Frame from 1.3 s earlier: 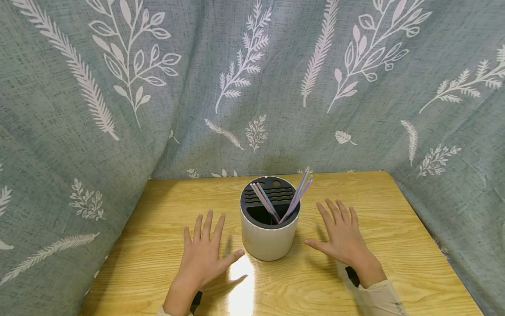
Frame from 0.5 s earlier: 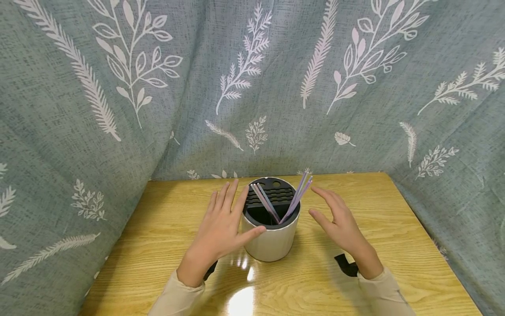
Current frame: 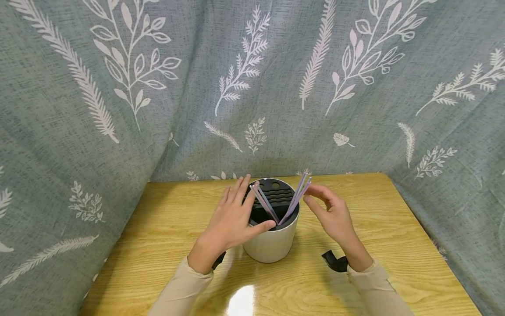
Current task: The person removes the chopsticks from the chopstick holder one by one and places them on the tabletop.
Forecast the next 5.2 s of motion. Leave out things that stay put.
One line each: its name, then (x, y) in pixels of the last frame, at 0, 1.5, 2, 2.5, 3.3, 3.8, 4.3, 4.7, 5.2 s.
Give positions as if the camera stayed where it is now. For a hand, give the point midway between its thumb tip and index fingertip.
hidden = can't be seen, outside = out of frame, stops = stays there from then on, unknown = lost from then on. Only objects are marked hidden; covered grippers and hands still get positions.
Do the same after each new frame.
blue chopstick: (295, 201) (314, 179) (344, 180) (318, 219) (314, 231) (297, 239) stops
right hand: (297, 193) (328, 159) (352, 159) (311, 190) (302, 202) (304, 200) (306, 191) (298, 194) (300, 188)

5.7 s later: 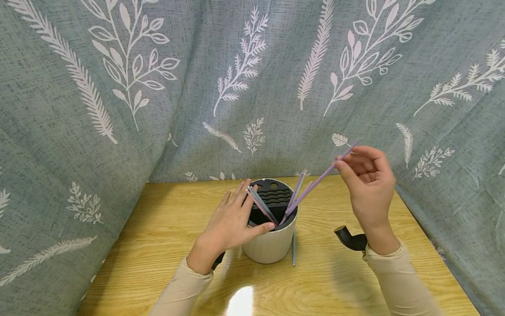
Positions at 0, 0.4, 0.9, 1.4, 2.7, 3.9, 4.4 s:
purple chopstick: (322, 177) (343, 187) (322, 228) (319, 231) stops
pink chopstick: (291, 205) (291, 205) (291, 205) (291, 205) (297, 203) (354, 173) (316, 219)
right hand: (337, 157) (351, 158) (311, 194) (307, 199) (298, 196) (367, 158) (311, 187)

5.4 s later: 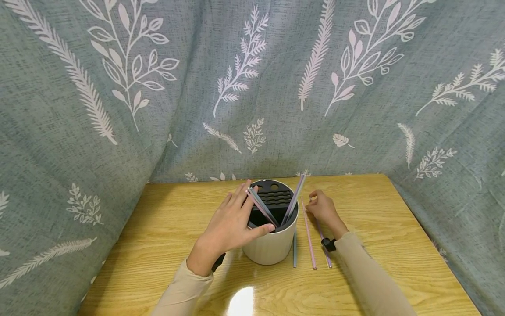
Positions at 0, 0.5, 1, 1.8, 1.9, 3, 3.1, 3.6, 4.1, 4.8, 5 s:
green chopstick: (295, 199) (295, 199) (295, 199) (300, 193) (307, 185) (314, 226) (312, 229) (310, 232) stops
right hand: (301, 200) (301, 189) (295, 194) (302, 183) (311, 174) (306, 198) (304, 200) (300, 205) (300, 191) (297, 194) (294, 194)

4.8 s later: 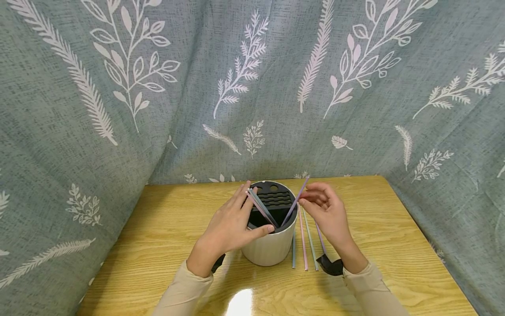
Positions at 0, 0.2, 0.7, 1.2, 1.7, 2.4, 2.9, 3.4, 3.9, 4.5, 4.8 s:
purple chopstick: (296, 201) (295, 202) (293, 202) (335, 176) (325, 209) (316, 233) stops
blue chopstick: (264, 206) (264, 206) (264, 206) (264, 206) (264, 206) (264, 206) (264, 206) (264, 206) (264, 206) (262, 204) (273, 198)
right hand: (296, 195) (294, 195) (292, 191) (343, 162) (322, 179) (306, 203) (306, 204) (298, 188) (265, 196) (258, 198) (268, 188)

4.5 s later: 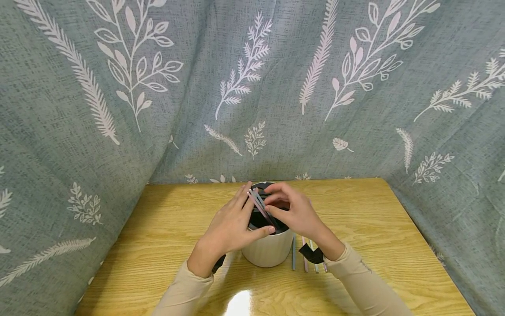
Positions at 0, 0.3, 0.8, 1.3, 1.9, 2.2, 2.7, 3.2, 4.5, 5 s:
blue chopstick: (264, 205) (274, 199) (334, 169) (331, 193) (316, 225) (314, 228) (313, 229) (313, 230) hidden hidden
right hand: (259, 199) (269, 189) (339, 160) (333, 171) (309, 199) (305, 203) (303, 206) (303, 206) (254, 205) (263, 197)

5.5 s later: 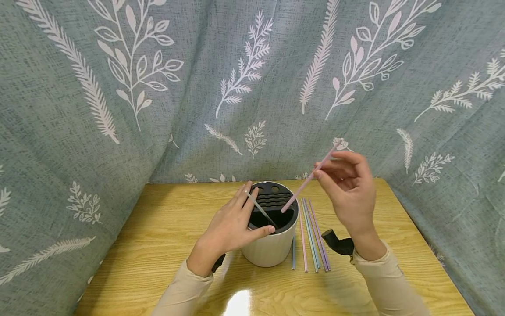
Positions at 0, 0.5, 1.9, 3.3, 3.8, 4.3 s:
pink chopstick: (312, 175) (331, 190) (308, 233) hidden hidden (306, 232)
green chopstick: (261, 209) (261, 209) (261, 209) (260, 207) (269, 200) (334, 168)
right hand: (315, 164) (334, 169) (298, 203) (254, 201) (264, 190) (341, 157)

